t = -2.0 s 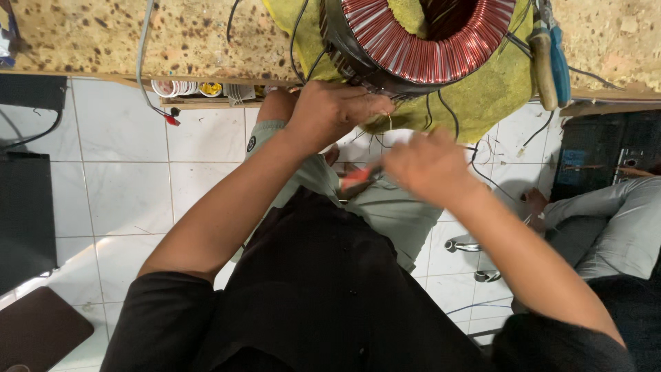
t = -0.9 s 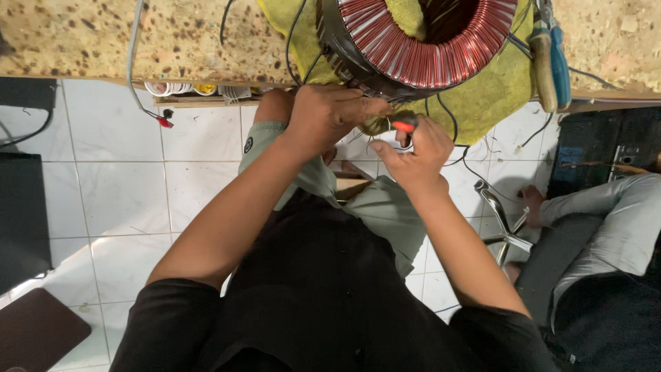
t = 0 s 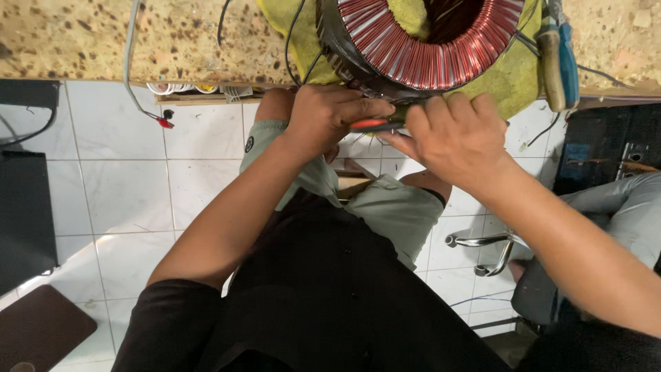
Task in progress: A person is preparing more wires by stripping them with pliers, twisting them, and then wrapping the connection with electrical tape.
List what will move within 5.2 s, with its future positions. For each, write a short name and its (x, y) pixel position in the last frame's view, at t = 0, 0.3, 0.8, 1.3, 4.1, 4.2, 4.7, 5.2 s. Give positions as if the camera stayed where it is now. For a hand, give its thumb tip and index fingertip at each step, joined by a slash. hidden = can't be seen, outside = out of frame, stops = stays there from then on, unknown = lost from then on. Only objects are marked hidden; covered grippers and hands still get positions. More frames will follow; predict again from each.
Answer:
red and black scissors: (380, 124) (381, 138) (386, 161) (527, 105) (573, 22) (573, 22) (573, 22) hidden
left hand: (374, 107)/(393, 109) (375, 107)/(386, 107) (373, 107)/(390, 108) (376, 106)/(391, 106) (415, 191)/(409, 184) (409, 197)/(405, 204) (338, 238)/(344, 238) (363, 195)/(369, 184)
right hand: (390, 131)/(429, 129) (406, 135)/(433, 143) (408, 138)/(432, 143) (511, 124)/(500, 115) (408, 205)/(414, 205) (364, 227)/(367, 222) (343, 197)/(342, 197) (376, 187)/(371, 184)

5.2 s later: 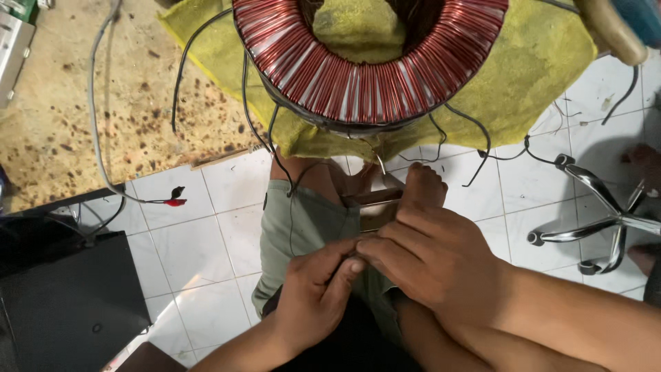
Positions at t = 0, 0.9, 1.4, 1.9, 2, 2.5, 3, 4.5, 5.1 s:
thin wire with stripped end: (379, 162) (382, 153) (383, 156) (382, 158) (382, 159) (381, 155) (386, 153) (388, 152) (384, 145)
left hand: (357, 257)/(368, 236) (372, 151)/(378, 154) (373, 153)/(378, 152) (372, 152)/(377, 158) (372, 152)/(380, 156) (375, 152)/(379, 155) (379, 148)/(382, 144) (382, 147)/(381, 150) (382, 142)/(386, 144)
right hand: (366, 248)/(363, 243) (396, 150)/(397, 148) (383, 167)/(385, 175) (400, 180)/(395, 174) (401, 170)/(402, 153) (390, 145)/(390, 148) (387, 148)/(389, 172) (388, 156)/(392, 172) (394, 150)/(388, 169)

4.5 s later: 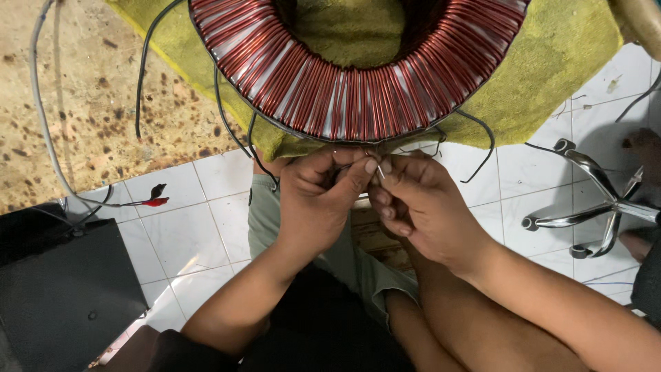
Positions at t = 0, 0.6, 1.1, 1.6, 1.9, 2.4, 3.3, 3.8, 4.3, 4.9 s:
pliers with blue and tan handles: hidden hidden hidden hidden hidden hidden (658, 15) hidden hidden (435, 209)
left hand: (371, 162)/(370, 166) (372, 156)/(377, 158) (374, 160)/(377, 160) (371, 158)/(374, 167) (371, 161)/(375, 159) (371, 156)/(374, 153) (366, 161)/(373, 167) (362, 164)/(368, 159) (370, 167)/(357, 172) (368, 162)/(354, 189)
right hand: (379, 171)/(383, 187) (385, 167)/(378, 186) (381, 175)/(384, 154) (389, 163)/(384, 182) (380, 187)/(402, 180) (401, 170)/(403, 180) (432, 159)/(430, 186) unknown

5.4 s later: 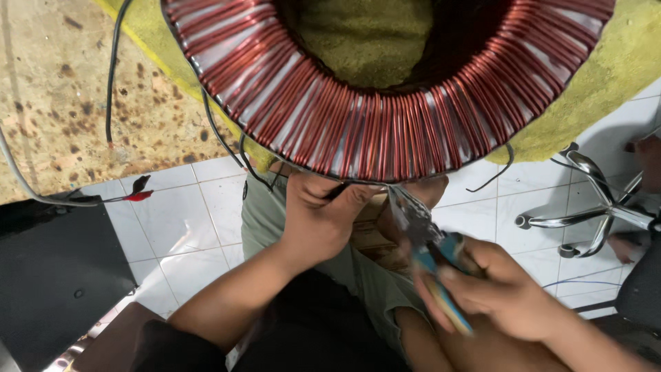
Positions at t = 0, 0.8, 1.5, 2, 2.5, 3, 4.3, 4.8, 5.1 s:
pliers with blue and tan handles: (432, 253) (444, 233) (430, 207) (431, 220) (443, 217) (442, 217) (446, 241) (449, 227) (445, 226)
left hand: (374, 183)/(345, 209) (383, 188)/(362, 218) (371, 201)/(384, 191) (382, 223)/(354, 192) (395, 201)/(394, 180) (383, 196)/(388, 189) (380, 185)/(376, 204) (383, 184)/(383, 191) (382, 183)/(383, 187)
right hand: (443, 265)/(419, 268) (456, 248)/(451, 197) (405, 213)/(427, 182) (416, 207)/(434, 178) (427, 207)/(438, 180) (424, 208)/(437, 181) (446, 273)/(450, 211) (461, 266)/(469, 187) (452, 254)/(466, 185)

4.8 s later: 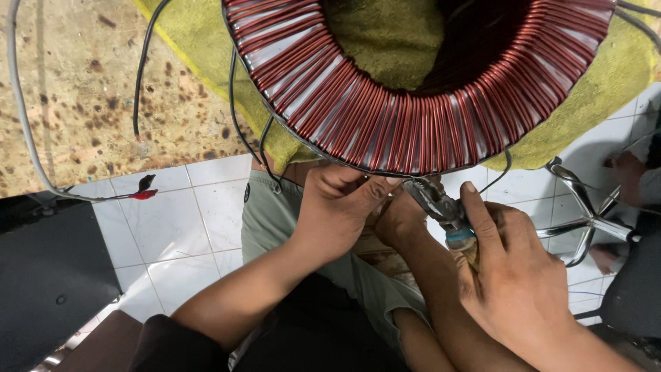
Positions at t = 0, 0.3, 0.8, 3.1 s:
pliers with blue and tan handles: (452, 225) (449, 224) (447, 220) (634, 13)
left hand: (394, 182)/(394, 188) (394, 180)/(395, 184) (395, 176)/(370, 207) outside
right hand: (463, 264)/(471, 188) (454, 252)/(469, 186) (470, 246)/(465, 185) outside

